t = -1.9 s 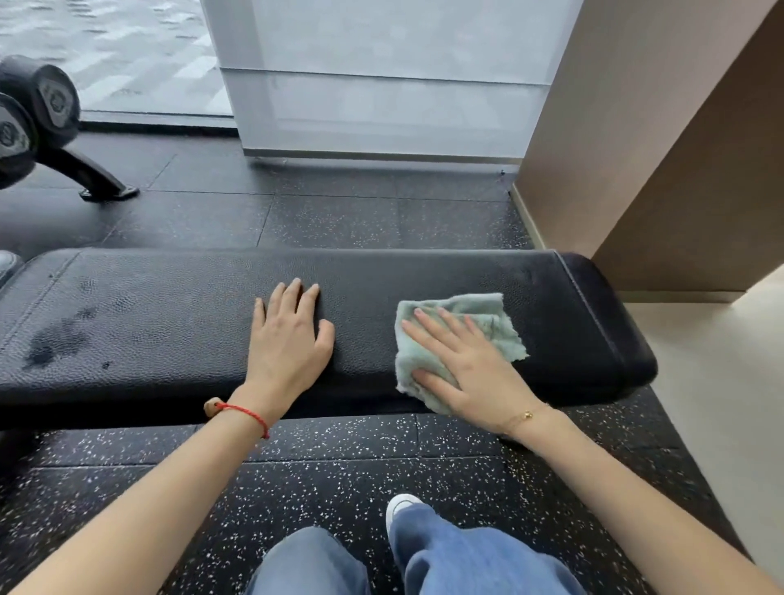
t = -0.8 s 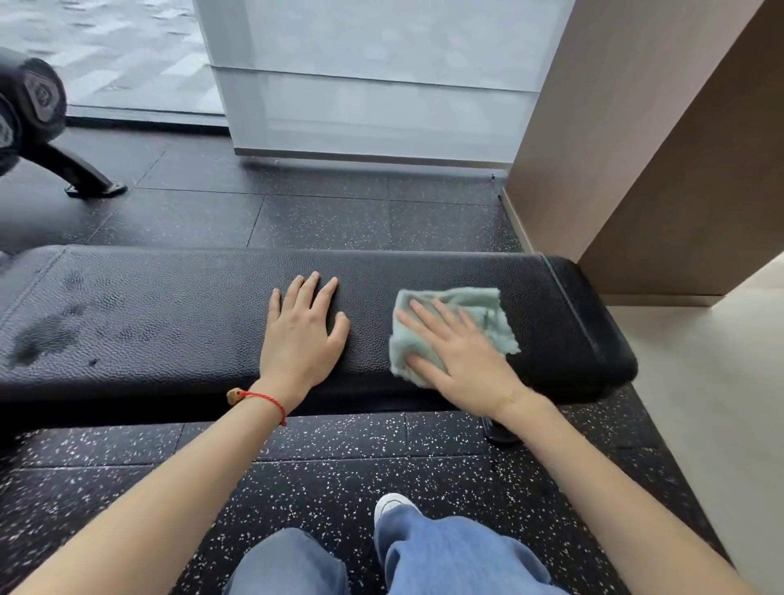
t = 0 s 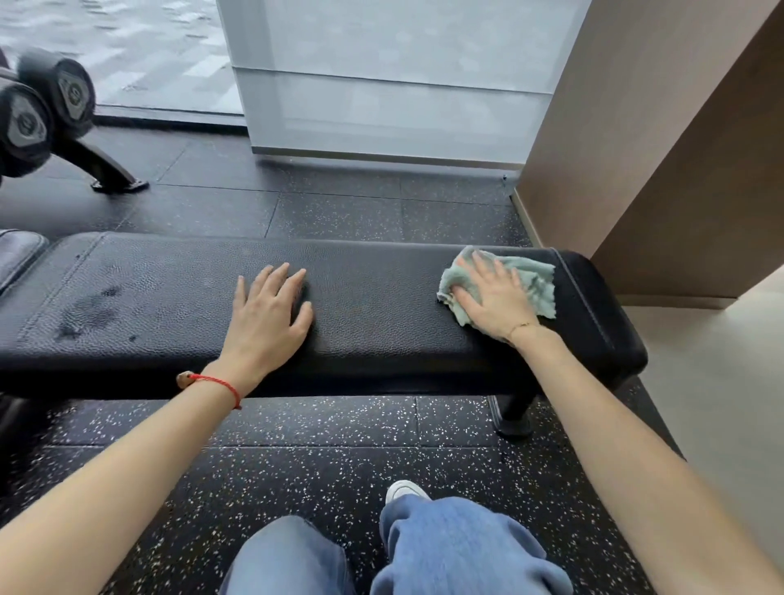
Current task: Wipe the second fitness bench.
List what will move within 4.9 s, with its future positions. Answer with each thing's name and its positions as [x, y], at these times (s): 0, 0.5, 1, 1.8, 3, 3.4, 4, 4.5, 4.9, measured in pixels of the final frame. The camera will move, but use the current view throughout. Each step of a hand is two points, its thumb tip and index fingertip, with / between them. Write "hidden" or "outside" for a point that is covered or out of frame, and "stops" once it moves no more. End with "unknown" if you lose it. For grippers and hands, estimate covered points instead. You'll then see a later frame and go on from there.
light green cleaning cloth: [497, 285] [473, 292] [477, 302] [378, 279] [372, 323] [339, 265] [177, 292] [94, 287] [102, 257]
left hand: [306, 303]/[299, 267] [277, 304]/[265, 274] [276, 305]/[265, 274] [275, 305]/[264, 275] [275, 305]/[263, 276] [266, 303]/[262, 276] [41, 304]/[31, 283] [19, 324]/[19, 300] [23, 324]/[22, 302]
right hand: [453, 287]/[462, 254] [431, 297]/[436, 263] [434, 310]/[437, 271] [336, 293]/[338, 254] [330, 349]/[321, 302] [297, 282]/[295, 246] [137, 331]/[111, 291] [53, 332]/[19, 292] [51, 291]/[38, 252]

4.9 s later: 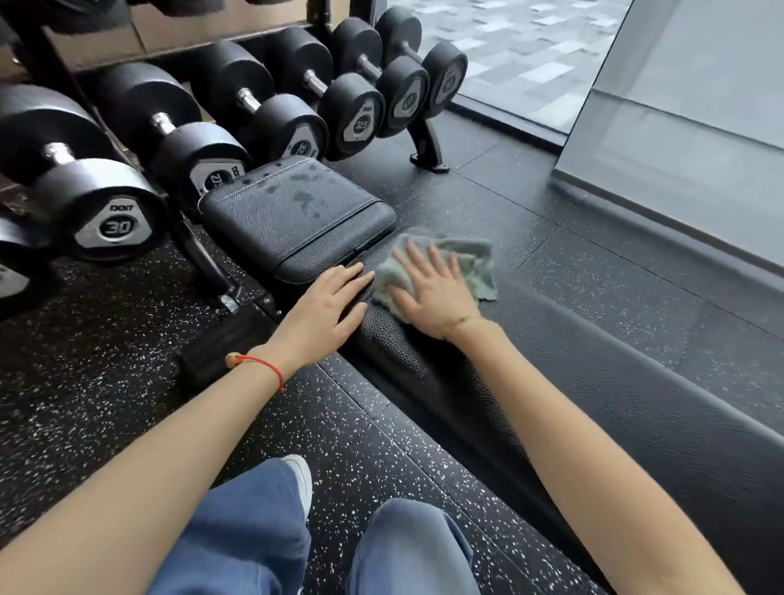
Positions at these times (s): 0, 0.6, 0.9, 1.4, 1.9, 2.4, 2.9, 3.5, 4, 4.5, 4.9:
light green cleaning cloth: [436, 272] [468, 337] [574, 338] [646, 424] [646, 467] [445, 347] [368, 284] [361, 309] [403, 344] [384, 317] [476, 399]
left hand: [365, 306]/[367, 279] [384, 306]/[387, 275] [430, 324]/[435, 289] [445, 329]/[444, 291] [445, 330]/[443, 293] [350, 287]/[363, 263] [307, 247]/[323, 224] stops
right hand: [391, 285]/[397, 245] [422, 360]/[417, 309] [525, 334]/[533, 294] [593, 429]/[584, 367] [586, 482]/[570, 413] [394, 358]/[399, 309] [321, 291]/[340, 257] [311, 332]/[337, 281] [347, 366]/[387, 311] [323, 342]/[361, 283] [401, 415]/[453, 351]

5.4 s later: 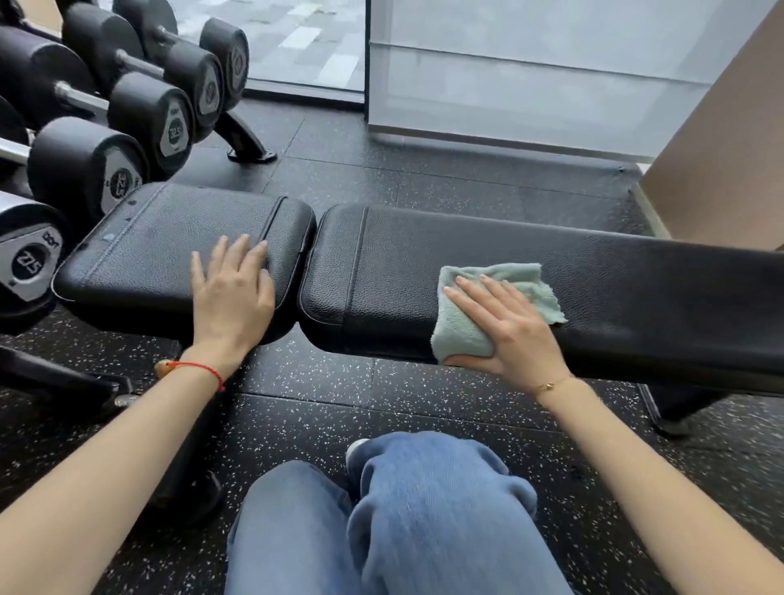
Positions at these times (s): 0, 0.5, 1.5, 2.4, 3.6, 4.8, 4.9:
light green cleaning cloth: [494, 308] [591, 320] [460, 296] [354, 239] [234, 252] [171, 194] [152, 199]
left hand: [266, 271]/[259, 243] [369, 276]/[361, 249] [369, 280]/[361, 250] [236, 259]/[225, 236] [130, 260]/[109, 239] [66, 292]/[46, 258] [62, 289]/[45, 255]
right hand: [444, 355]/[451, 284] [537, 362]/[548, 296] [417, 348]/[421, 277] [311, 255]/[308, 223] [191, 283]/[171, 243] [121, 208]/[117, 177] [99, 218]/[95, 189]

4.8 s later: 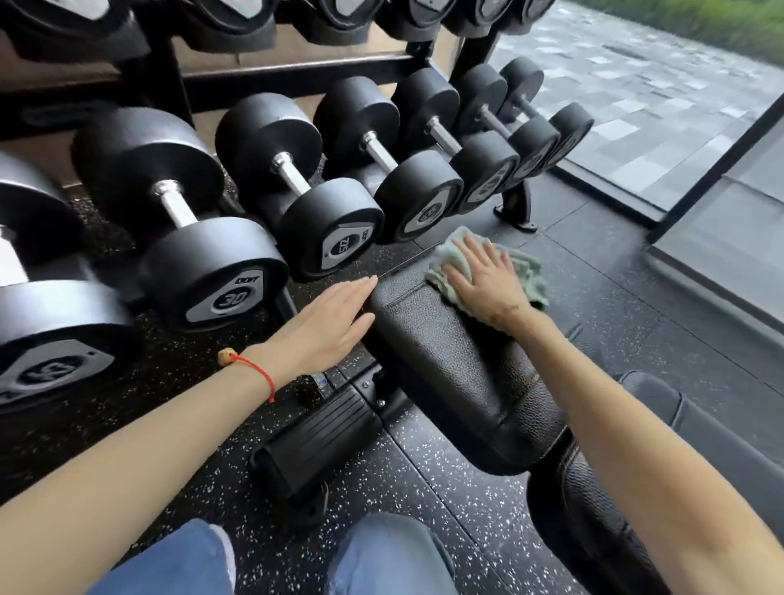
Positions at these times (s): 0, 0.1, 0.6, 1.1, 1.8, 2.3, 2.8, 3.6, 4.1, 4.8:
light green cleaning cloth: [486, 272] [468, 267] [495, 283] [566, 331] [453, 333] [441, 309] [483, 362] [469, 352] [525, 310] [462, 306]
left hand: [369, 315]/[372, 277] [368, 311]/[373, 275] [380, 326]/[385, 286] [414, 336]/[421, 295] [367, 324]/[367, 281] [356, 331]/[365, 285] [357, 325]/[367, 285] [375, 329]/[393, 290] [382, 337]/[395, 289] [366, 342]/[380, 290]
right hand: [444, 265]/[454, 234] [423, 264]/[432, 235] [451, 281]/[459, 247] [524, 328]/[531, 289] [408, 354]/[399, 302] [402, 327]/[395, 282] [428, 389]/[431, 326] [403, 374]/[426, 307] [476, 303]/[490, 268] [426, 316]/[418, 275]

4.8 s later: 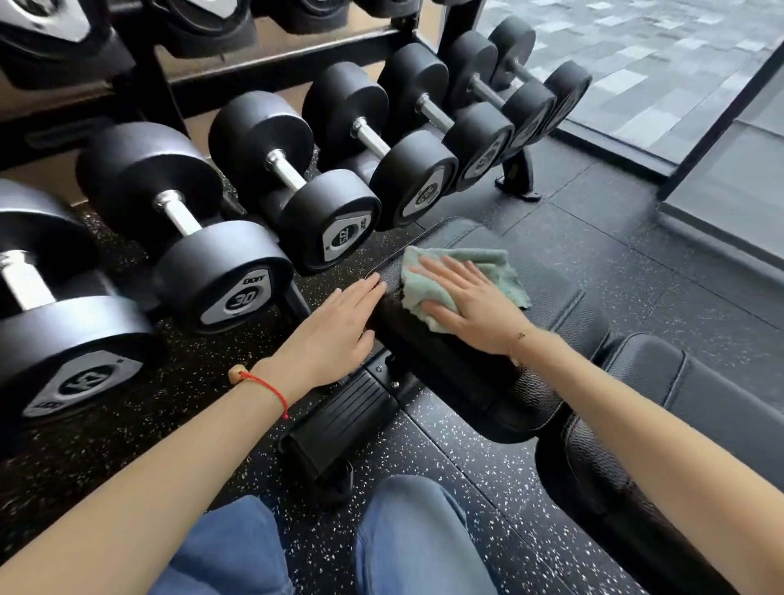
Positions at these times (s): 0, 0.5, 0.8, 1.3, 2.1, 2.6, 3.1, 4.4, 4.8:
light green cleaning cloth: [461, 286] [528, 336] [544, 289] [467, 345] [494, 360] [523, 375] [526, 346] [526, 354] [478, 350]
left hand: [371, 329]/[380, 278] [377, 323]/[384, 277] [375, 325]/[385, 279] [373, 313]/[385, 276] [358, 316]/[376, 276] [363, 315]/[379, 279] [376, 320]/[396, 279] [378, 323]/[397, 281] [367, 318]/[384, 277]
right hand: [426, 299]/[416, 260] [486, 355]/[478, 304] [489, 292]/[501, 254] [409, 364]/[418, 304] [435, 387]/[450, 319] [473, 390]/[487, 331] [488, 349]/[484, 301] [484, 375]/[474, 323] [418, 382]/[421, 322]

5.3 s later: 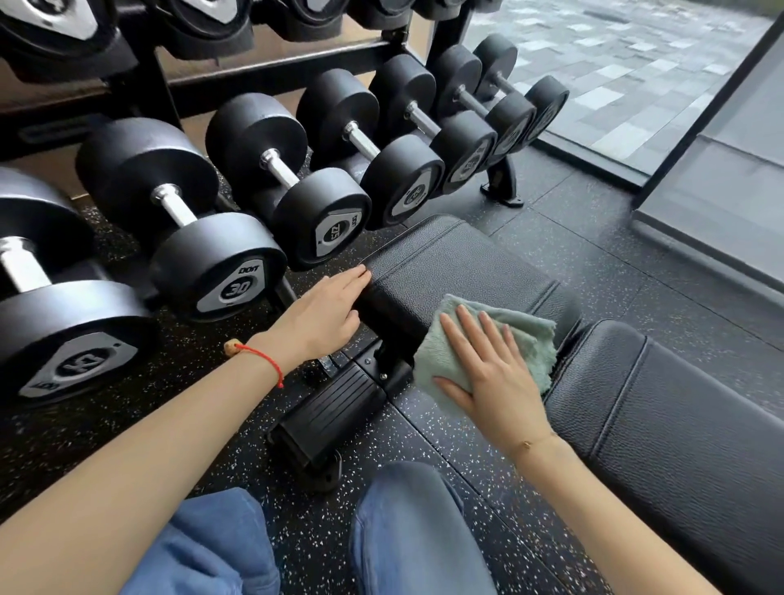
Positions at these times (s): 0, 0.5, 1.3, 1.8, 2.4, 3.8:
light green cleaning cloth: [484, 351] [502, 357] [478, 277] [529, 302] [462, 242] [644, 359]
left hand: [354, 307]/[368, 265] [363, 307]/[380, 266] [369, 302]/[384, 263] [407, 294]/[396, 256] [445, 250]/[426, 220] [642, 386]/[600, 339]
right hand: [435, 373]/[451, 314] [456, 376]/[464, 321] [437, 275]/[437, 241] [489, 294]/[493, 257] [447, 224]/[453, 221] [631, 350]/[613, 331]

